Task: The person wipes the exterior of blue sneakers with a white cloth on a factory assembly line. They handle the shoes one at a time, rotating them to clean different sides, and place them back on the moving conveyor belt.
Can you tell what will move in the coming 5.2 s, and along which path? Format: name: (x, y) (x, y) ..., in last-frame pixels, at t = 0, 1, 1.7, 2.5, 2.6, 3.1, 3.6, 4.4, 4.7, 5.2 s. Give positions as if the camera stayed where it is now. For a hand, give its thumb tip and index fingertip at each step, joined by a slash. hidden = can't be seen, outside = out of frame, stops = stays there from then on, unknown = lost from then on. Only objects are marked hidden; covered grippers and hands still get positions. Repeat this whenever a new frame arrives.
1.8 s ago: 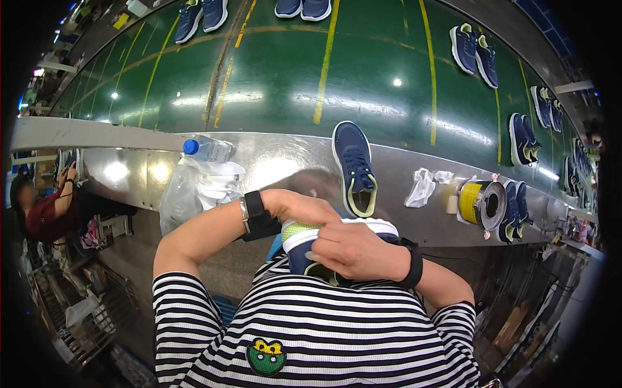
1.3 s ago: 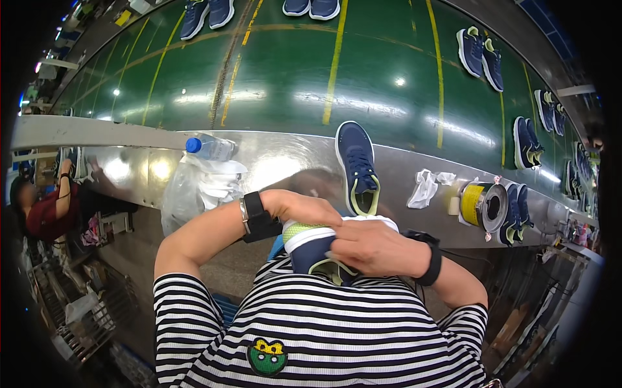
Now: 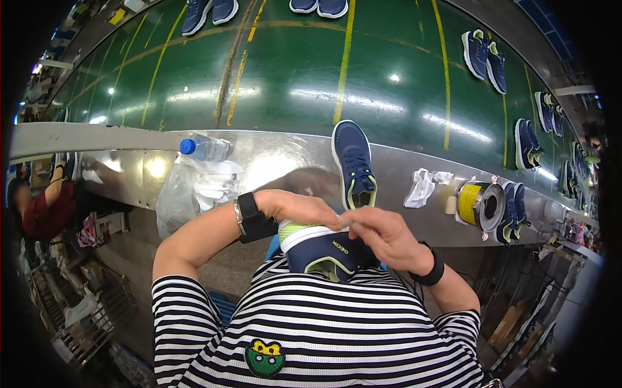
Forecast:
navy sneaker with white sole: (326, 248) (319, 247) (313, 246) (312, 148) (308, 149) (289, 144) (281, 158) (265, 155) (256, 158) (265, 159)
small off-white rubber eraser: (345, 222) (328, 255) (314, 260) (364, 181) (349, 170) (321, 172) (385, 185) (380, 187) stops
left hand: (340, 227)/(338, 233) (340, 226)/(335, 237) (340, 227)/(336, 237) (290, 152)/(296, 137) (287, 154)/(291, 138) (271, 158)/(265, 139) (261, 166)/(267, 153) (250, 168)/(254, 152) (242, 175)/(243, 159) (254, 180)/(250, 163)
right hand: (355, 229)/(341, 219) (340, 260)/(337, 254) (329, 262)/(326, 257) (361, 183)/(361, 180) (342, 179)/(343, 178) (315, 186)/(320, 186) (385, 182)/(388, 176) (297, 210)/(291, 173) (315, 188)/(316, 175) (300, 193)/(296, 181)

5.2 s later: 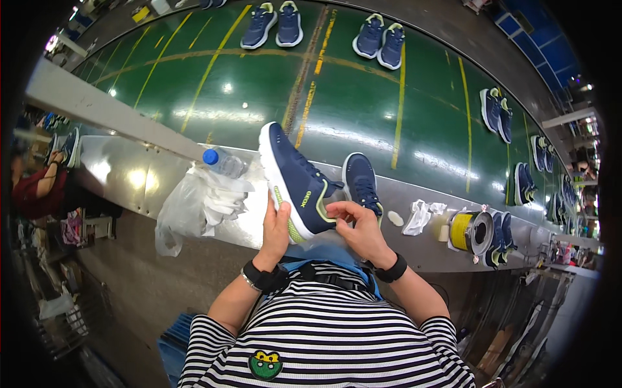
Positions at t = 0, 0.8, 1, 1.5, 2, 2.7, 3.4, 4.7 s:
navy sneaker with white sole: (295, 182) (289, 191) (290, 188) (316, 182) (318, 188) (339, 184) (319, 186) (300, 190)
white wiping cloth: (417, 217) (407, 216) (428, 223) (466, 238) (467, 244) (387, 220) (365, 233) (420, 218)
left hand: (284, 202)/(277, 184) (289, 204)/(286, 191) (290, 202)/(291, 192) (320, 200)/(322, 192) (324, 204)/(327, 194) (339, 199)/(329, 179) (313, 212)/(300, 189) (281, 199)/(298, 197)
right hand: (332, 219)/(329, 207) (413, 219)/(418, 219) (436, 229)/(441, 227) (469, 231)/(469, 229) (472, 231)/(471, 229) (389, 221)/(392, 215) (352, 228)/(354, 224) (424, 214)/(432, 203)

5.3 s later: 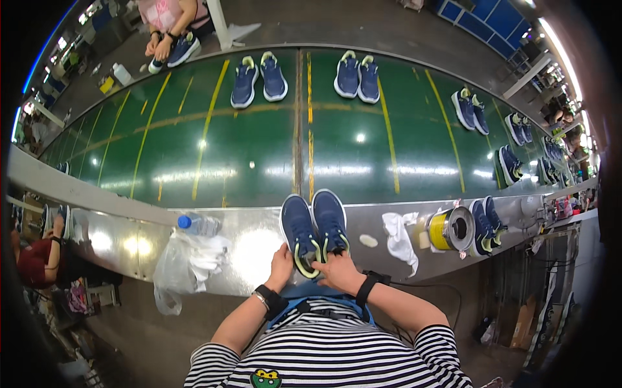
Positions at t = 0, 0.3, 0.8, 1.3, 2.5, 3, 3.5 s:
navy sneaker with white sole: (300, 233) (329, 202) (362, 148) (360, 139) hidden (311, 145) (311, 145)
navy sneaker with white sole: (330, 225) (354, 215) (378, 179) (384, 132) hidden (353, 143) (353, 143)
left hand: (288, 250)/(290, 244) (292, 236)/(292, 229) (302, 241)/(303, 237) (304, 242)/(304, 239) (147, 275)/(152, 270) (96, 190)/(96, 184) (94, 176)/(90, 170)
right hand: (321, 280)/(313, 263) (341, 230)/(344, 217) (378, 155)/(375, 164) (375, 181)/(379, 166) (131, 136)/(133, 138) (174, 166)/(185, 155) (154, 220)/(157, 218)

